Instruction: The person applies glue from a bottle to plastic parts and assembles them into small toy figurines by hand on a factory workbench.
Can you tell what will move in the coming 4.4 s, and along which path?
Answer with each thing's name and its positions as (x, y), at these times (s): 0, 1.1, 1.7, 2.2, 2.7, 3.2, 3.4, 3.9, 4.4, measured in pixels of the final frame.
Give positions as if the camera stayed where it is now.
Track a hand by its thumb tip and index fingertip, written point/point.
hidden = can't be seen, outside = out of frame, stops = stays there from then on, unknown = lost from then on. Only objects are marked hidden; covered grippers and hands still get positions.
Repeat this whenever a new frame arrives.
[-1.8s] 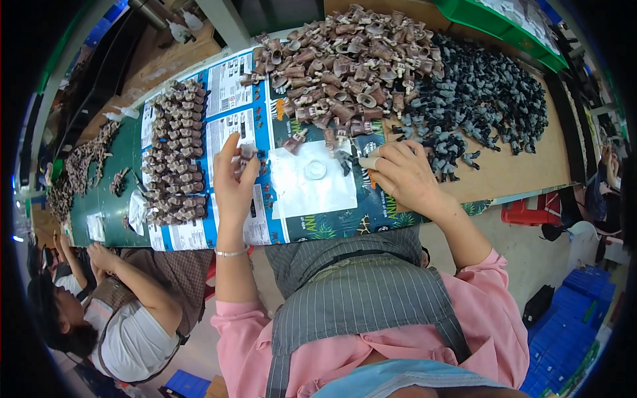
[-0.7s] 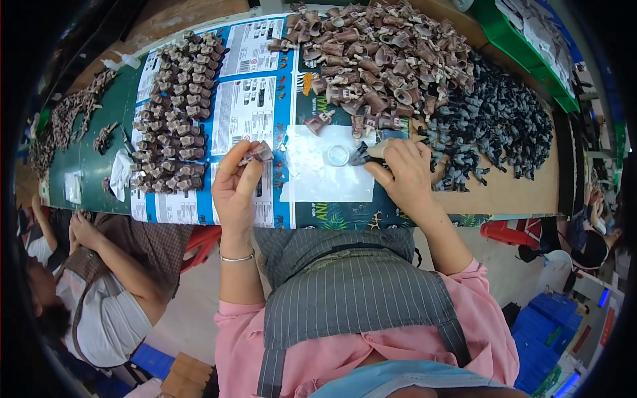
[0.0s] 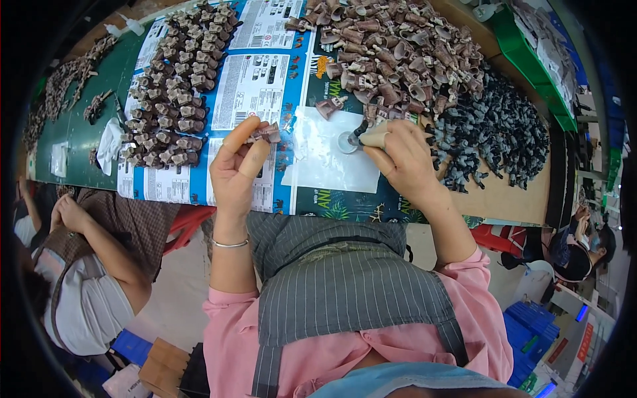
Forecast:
brown figurine torso: (267, 131) (320, 139) (294, 141) hidden hidden hidden (270, 130) (254, 9) (251, 6)
grey and black figurine legs: (357, 135) (361, 133) (306, 135) hidden hidden hidden (268, 140) (258, 14) (252, 11)
left hand: (264, 147)/(255, 118) (310, 142)/(309, 124) (286, 141)/(283, 121) (287, 154)/(278, 130) (287, 155)/(280, 133) (288, 153)/(278, 127) (292, 157)/(258, 120) (282, 152)/(261, 128) (286, 152)/(270, 126)
right hand: (370, 150)/(368, 140) (372, 148)/(375, 138) (312, 156)/(313, 148) (281, 156)/(281, 140) (279, 154)/(285, 148) (276, 153)/(274, 144) (283, 128)/(282, 121) (257, 2)/outside (249, 2)/outside

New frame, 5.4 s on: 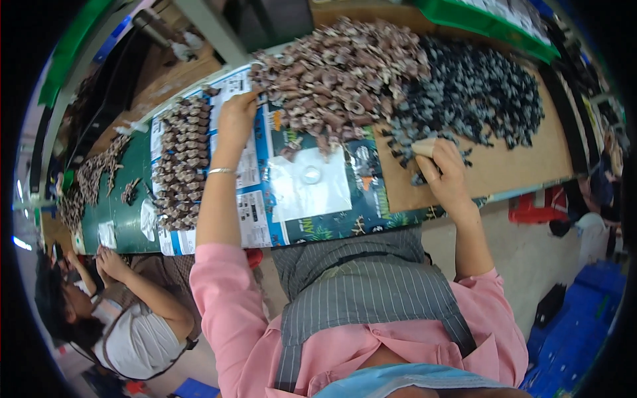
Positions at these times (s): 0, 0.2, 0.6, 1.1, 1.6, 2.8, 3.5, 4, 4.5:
brown figurine torso: hidden (263, 125) (243, 158) (255, 194) (280, 189) (265, 201) hidden hidden (265, 212)
grey and black figurine legs: (419, 177) (374, 169) (363, 169) (318, 165) (316, 166) (279, 198) hidden hidden (273, 207)
left hand: (255, 102)/(256, 95) (259, 129)/(258, 120) (255, 161)/(253, 143) (244, 194)/(231, 171) (273, 194)/(265, 175) (263, 199)/(252, 180) (287, 213)/(272, 193) (288, 210)/(273, 191) (280, 211)/(254, 185)
right hand: (421, 158)/(417, 148) (393, 173)/(388, 159) (374, 180)/(372, 169) (331, 178)/(328, 169) (329, 177)/(327, 170) (287, 219)/(282, 210) (279, 214)/(268, 208) (280, 213)/(267, 206) (277, 207)/(269, 200)

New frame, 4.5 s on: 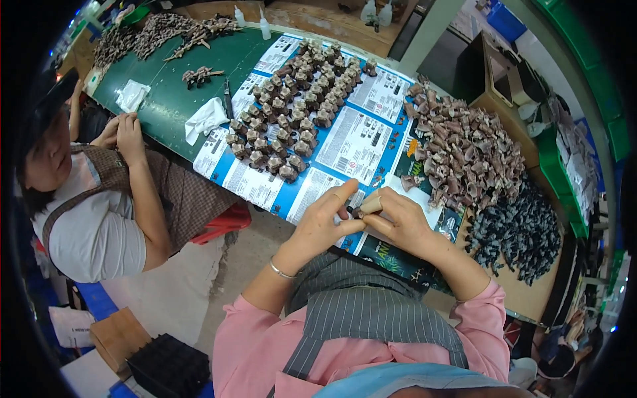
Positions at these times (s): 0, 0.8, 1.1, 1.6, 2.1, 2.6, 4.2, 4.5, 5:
brown figurine torso: (348, 212) (369, 72) stops
grey and black figurine legs: (357, 213) (370, 78) stops
brown figurine torso: hidden hidden hidden hidden (386, 179) (347, 186) (361, 182) (371, 195) (391, 204)
grey and black figurine legs: hidden hidden hidden hidden (471, 220) (444, 216) (415, 210) (415, 209) (421, 209)
left hand: (358, 220)/(356, 182) (353, 181)/(354, 167) (348, 182)/(348, 169) (403, 177)/(405, 157) (387, 187)/(391, 170) (353, 182)/(348, 155) (354, 186)/(354, 162) (365, 196)/(367, 180) (383, 201)/(389, 188)
right hand: (367, 217)/(367, 208) (376, 71)/(380, 62) (454, 144)/(454, 131) (480, 248)/(488, 238) (472, 237)/(477, 227) (451, 228)/(452, 218) (419, 221)/(425, 215) (418, 223)/(425, 218) (421, 224)/(432, 219)

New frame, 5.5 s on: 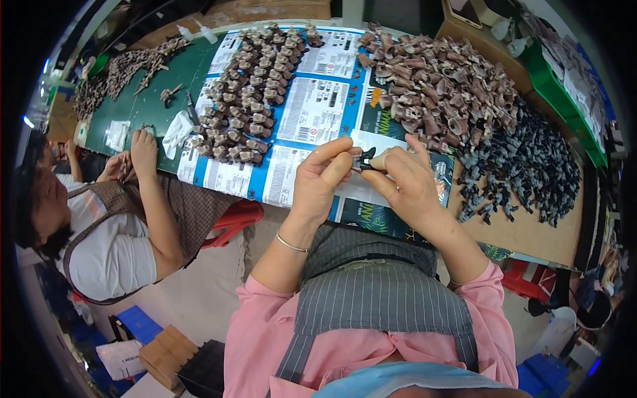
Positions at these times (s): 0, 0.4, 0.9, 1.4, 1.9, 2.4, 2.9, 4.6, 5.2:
brown figurine torso: (354, 159) (316, 163) (327, 162) (326, 162) (323, 163) (324, 161) (329, 164) hidden (366, 121)
grey and black figurine legs: (366, 159) (326, 163) (337, 160) (339, 165) (335, 169) (337, 170) (336, 175) hidden (353, 133)
left hand: (347, 158)/(348, 141) (305, 155)/(307, 139) (312, 157)/(315, 139) (305, 157)/(311, 135) (304, 151)/(315, 139) (307, 147)/(327, 137) (313, 149)/(330, 138) (344, 184)/(337, 156) (313, 167)/(305, 142)
right hand: (367, 175)/(378, 169) (329, 180)/(335, 172) (338, 177)/(346, 171) (341, 182)/(348, 174) (335, 183)/(341, 179) (348, 184)/(350, 172) (344, 183)/(346, 172) (337, 176)/(337, 168) (371, 109)/(373, 114)

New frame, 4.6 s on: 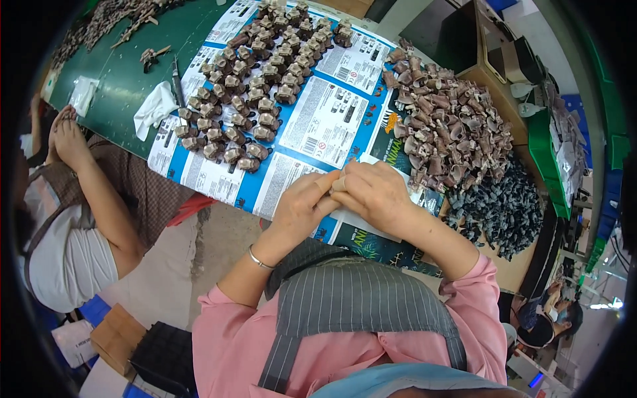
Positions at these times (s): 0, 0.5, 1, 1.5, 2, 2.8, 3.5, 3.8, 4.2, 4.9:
brown figurine torso: hidden (382, 145) (357, 102) (357, 103) (353, 56) (346, 44) stops
grey and black figurine legs: hidden (364, 153) (354, 111) (355, 111) (355, 61) (354, 52) stops
brown figurine torso: hidden hidden hidden hidden hidden hidden (397, 134) (339, 157) (345, 152) (297, 172)
grey and black figurine legs: hidden hidden hidden hidden hidden hidden (440, 236) (432, 224) (427, 226) (412, 208)
left hand: (339, 201)/(339, 171) (315, 181)/(313, 153) (319, 178)/(323, 158) (317, 179)/(323, 161) (321, 181)/(327, 162) (321, 173)/(325, 156) (389, 136)/(405, 129) (336, 170)/(346, 154) (335, 159)/(348, 144) (312, 175)/(311, 155)
right hand: (338, 195)/(342, 189) (392, 135)/(388, 138) (364, 99)/(372, 95) (368, 101)/(371, 90) (362, 50)/(365, 44) (418, 76)/(421, 56) (440, 241)/(457, 226) (441, 218)/(447, 210) (454, 217)/(459, 208) (428, 199)/(427, 187)

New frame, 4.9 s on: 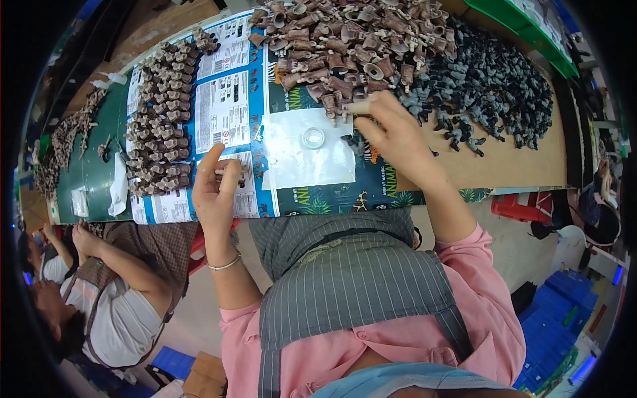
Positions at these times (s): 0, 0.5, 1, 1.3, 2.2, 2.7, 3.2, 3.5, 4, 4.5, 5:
brown figurine torso: (223, 171) (242, 159) (253, 147) (257, 148) (285, 139) (261, 141) (238, 152) hidden hidden hidden hidden
grey and black figurine legs: (356, 142) (368, 146) (357, 125) (318, 132) (316, 125) (262, 134) (254, 155) hidden hidden hidden hidden
left hand: (237, 167)/(228, 151) (234, 165)/(228, 147) (248, 156)/(242, 137) (255, 157)/(247, 138) (281, 145)/(277, 126) (250, 139)/(252, 122) (250, 154)/(235, 138) (263, 167)/(247, 144) (266, 167)/(252, 145) (266, 170)/(247, 149) (267, 163)/(248, 143)
right hand: (361, 124)/(354, 112) (379, 155)/(373, 136) (362, 143)/(366, 131) (328, 144)/(329, 133) (327, 139)/(334, 128) (272, 155)/(269, 148) (263, 159)/(259, 158) (243, 165)/(235, 160) (248, 168)/(241, 163) (253, 170)/(246, 164) (251, 159)/(243, 149)

